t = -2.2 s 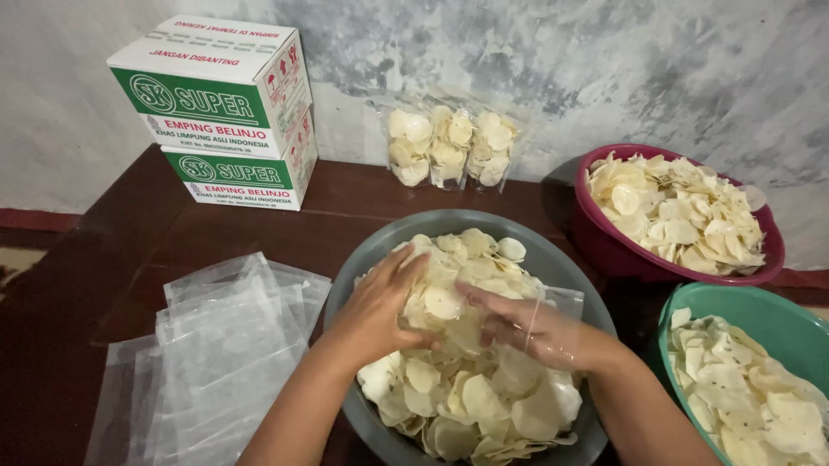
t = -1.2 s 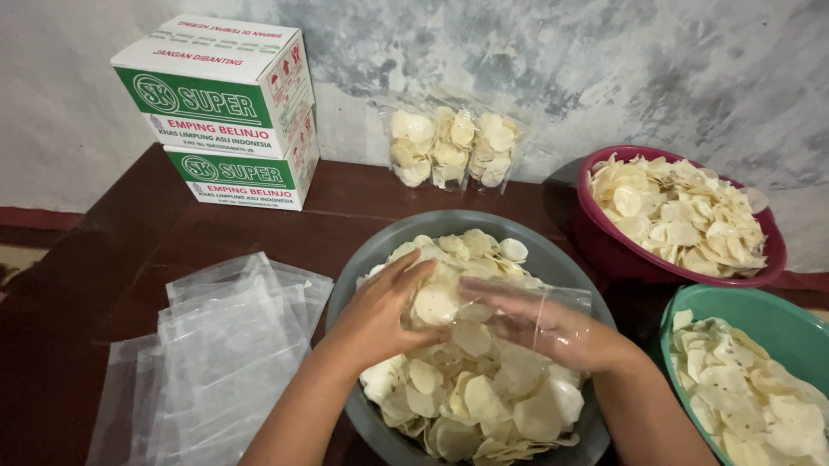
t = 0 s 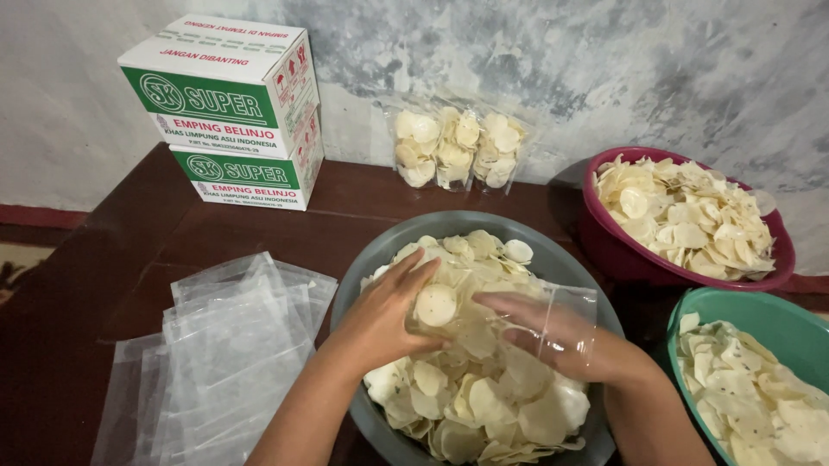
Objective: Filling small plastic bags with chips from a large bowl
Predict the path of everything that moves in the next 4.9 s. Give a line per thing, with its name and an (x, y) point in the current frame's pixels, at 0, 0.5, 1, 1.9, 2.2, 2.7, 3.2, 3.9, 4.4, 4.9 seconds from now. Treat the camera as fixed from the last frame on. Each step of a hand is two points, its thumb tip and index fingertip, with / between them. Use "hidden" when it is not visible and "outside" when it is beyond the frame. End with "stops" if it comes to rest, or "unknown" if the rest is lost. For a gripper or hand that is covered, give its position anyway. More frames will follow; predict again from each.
clear plastic bag of chips: (496, 312) (496, 309) (491, 308) (486, 313) (484, 312) (454, 245) (462, 253) (458, 263) (458, 274) (462, 273)
left hand: (448, 353)/(434, 261) (446, 338)/(432, 259) (453, 339)/(431, 261) (443, 345)/(438, 265) (438, 349)/(444, 268) (426, 293)/(394, 226) (431, 306)/(404, 232) (429, 311)/(401, 235) (425, 320)/(399, 239) (430, 320)/(404, 242)
right hand: (514, 338)/(481, 302) (500, 339)/(477, 301) (506, 347)/(486, 312) (496, 334)/(477, 301) (493, 326)/(471, 310) (582, 240)/(583, 228) (497, 308)/(507, 295) (514, 304)/(508, 274) (532, 268)/(551, 252) (535, 269)/(521, 267)

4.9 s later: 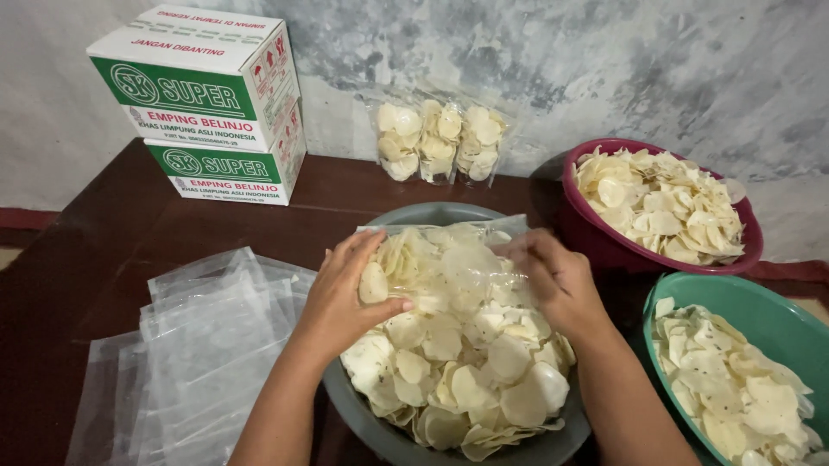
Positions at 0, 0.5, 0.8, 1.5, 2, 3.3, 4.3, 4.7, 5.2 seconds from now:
clear plastic bag of chips: (443, 261) (438, 243) (443, 259) (432, 243) (433, 250) (446, 267) (451, 278) stops
handful of pale chips: hidden hidden hidden (549, 228) (512, 249) (484, 269) (458, 291) stops
left hand: (413, 308)/(385, 231) (404, 295)/(375, 224) (413, 308)/(385, 230) (407, 294)/(366, 218) (404, 290)/(369, 219) (414, 313)/(390, 238) (415, 319)/(398, 244) stops
right hand: (515, 256)/(502, 254) (477, 288)/(490, 262) (473, 273)/(484, 263) (573, 215)/(591, 207) (520, 241)/(537, 228) (507, 265)/(496, 235) (478, 307)/(462, 275) (483, 307)/(470, 270) (494, 301)/(483, 280)

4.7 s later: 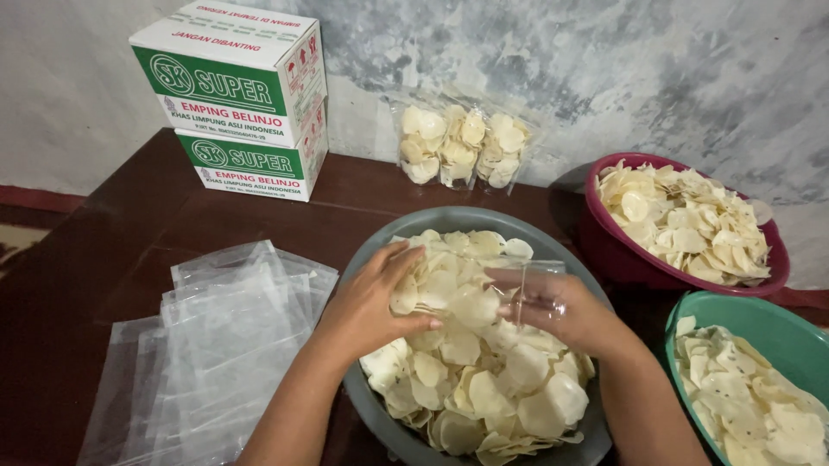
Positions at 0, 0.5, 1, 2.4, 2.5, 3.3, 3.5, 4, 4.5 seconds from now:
clear plastic bag of chips: (473, 287) (474, 285) (474, 288) (477, 292) (477, 292) (479, 300) (477, 304) stops
right hand: (503, 315)/(491, 277) (514, 309)/(505, 287) (508, 322)/(505, 309) (521, 327)/(499, 308) (524, 331)/(498, 313) (507, 312)/(490, 302) (525, 331)/(485, 295) (514, 332)/(477, 311) (503, 338)/(465, 305)

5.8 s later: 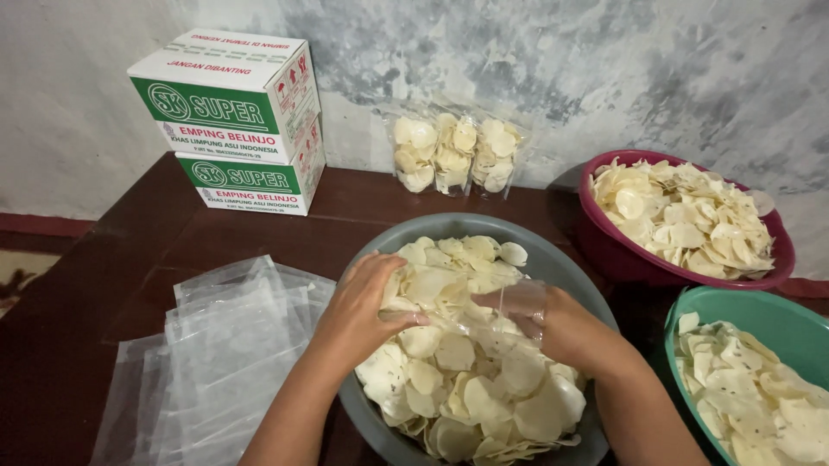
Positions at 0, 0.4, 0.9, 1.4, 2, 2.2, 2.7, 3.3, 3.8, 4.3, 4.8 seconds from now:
clear plastic bag of chips: (460, 300) (450, 261) (449, 250) (452, 254) (452, 261) (455, 263) (467, 297) (467, 299) (465, 307) stops
small bunch of round chips: hidden hidden hidden hidden hidden (573, 249) (518, 295) (492, 306) (472, 324) (469, 321) (472, 313)
left hand: (425, 327)/(403, 263) (414, 301)/(387, 250) (406, 294)/(386, 245) (409, 299)/(388, 248) (410, 306)/(391, 251) (412, 311)/(392, 255) (433, 347)/(412, 263) (433, 349)/(415, 278) stops
right hand: (515, 310)/(486, 305) (566, 264)/(553, 257) (510, 321)/(507, 314) (522, 283)/(519, 270) (505, 298)/(513, 273) (572, 248)/(604, 235) (520, 287)/(545, 284) (512, 308)/(509, 284) (494, 332)/(486, 320) (496, 333)/(494, 328) (499, 319)/(489, 297)

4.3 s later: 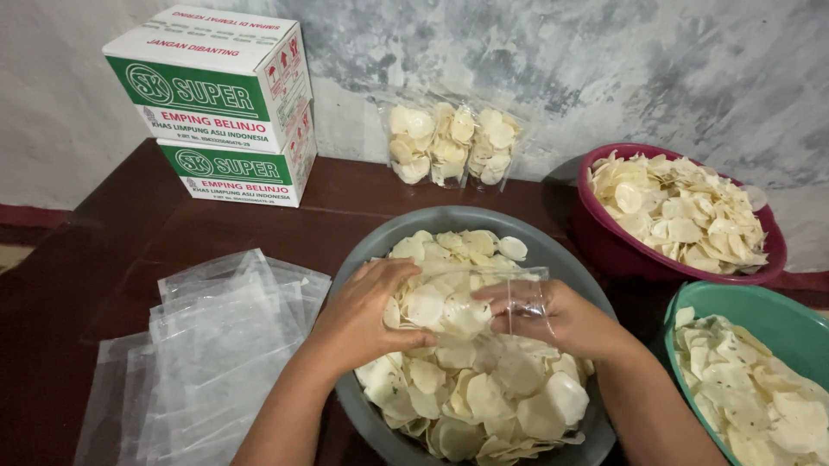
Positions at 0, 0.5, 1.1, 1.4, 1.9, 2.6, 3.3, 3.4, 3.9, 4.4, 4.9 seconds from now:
clear plastic bag of chips: (464, 303) (463, 300) (461, 298) (464, 297) (468, 293) (468, 288) (468, 271) (462, 255) (462, 263) (465, 272) (466, 285)
small bunch of round chips: hidden hidden hidden hidden hidden hidden hidden hidden (512, 342) (564, 255) (495, 291)
left hand: (430, 344)/(418, 273) (429, 347)/(418, 273) (428, 341)/(418, 267) (438, 341)/(430, 246) (442, 330)/(439, 254) (447, 325)/(438, 258) (442, 311)/(427, 248) (437, 300)/(419, 238) (439, 301)/(423, 242) (443, 317)/(428, 250) (449, 329)/(435, 258)
right hand: (495, 329)/(493, 324) (498, 315)/(487, 292) (476, 310)/(482, 305) (478, 320)/(474, 310) (483, 316)/(477, 305) (513, 302)/(492, 299) (572, 242)/(571, 236) (545, 280)/(537, 265) (500, 353)/(510, 336) (577, 255)/(599, 229) (518, 303)/(510, 269)

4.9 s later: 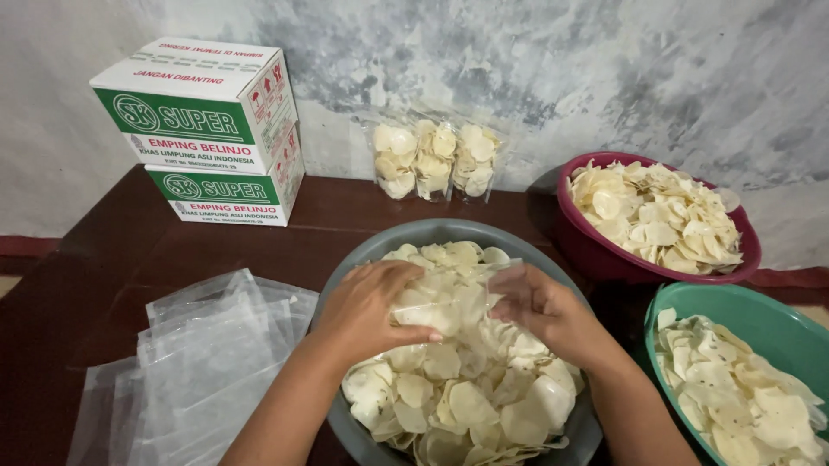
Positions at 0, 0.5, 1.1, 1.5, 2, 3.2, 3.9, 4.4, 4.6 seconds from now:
clear plastic bag of chips: (453, 296) (457, 301) (460, 303) (461, 307) (456, 313) (461, 314) (448, 268) (443, 280) (439, 277)
left hand: (438, 339)/(422, 271) (439, 344)/(426, 276) (440, 348)/(428, 272) (436, 349)/(429, 272) (429, 343)/(421, 278) (427, 314)/(420, 281) (438, 350)/(407, 235) (434, 352)/(400, 243) (428, 337)/(388, 237)
right hand: (504, 311)/(495, 278) (492, 317)/(483, 307) (499, 318)/(479, 299) (503, 306)/(483, 301) (490, 321)/(459, 297) (487, 340)/(456, 313) (469, 262)/(469, 263) (475, 274)/(450, 280) (465, 274)/(440, 275)

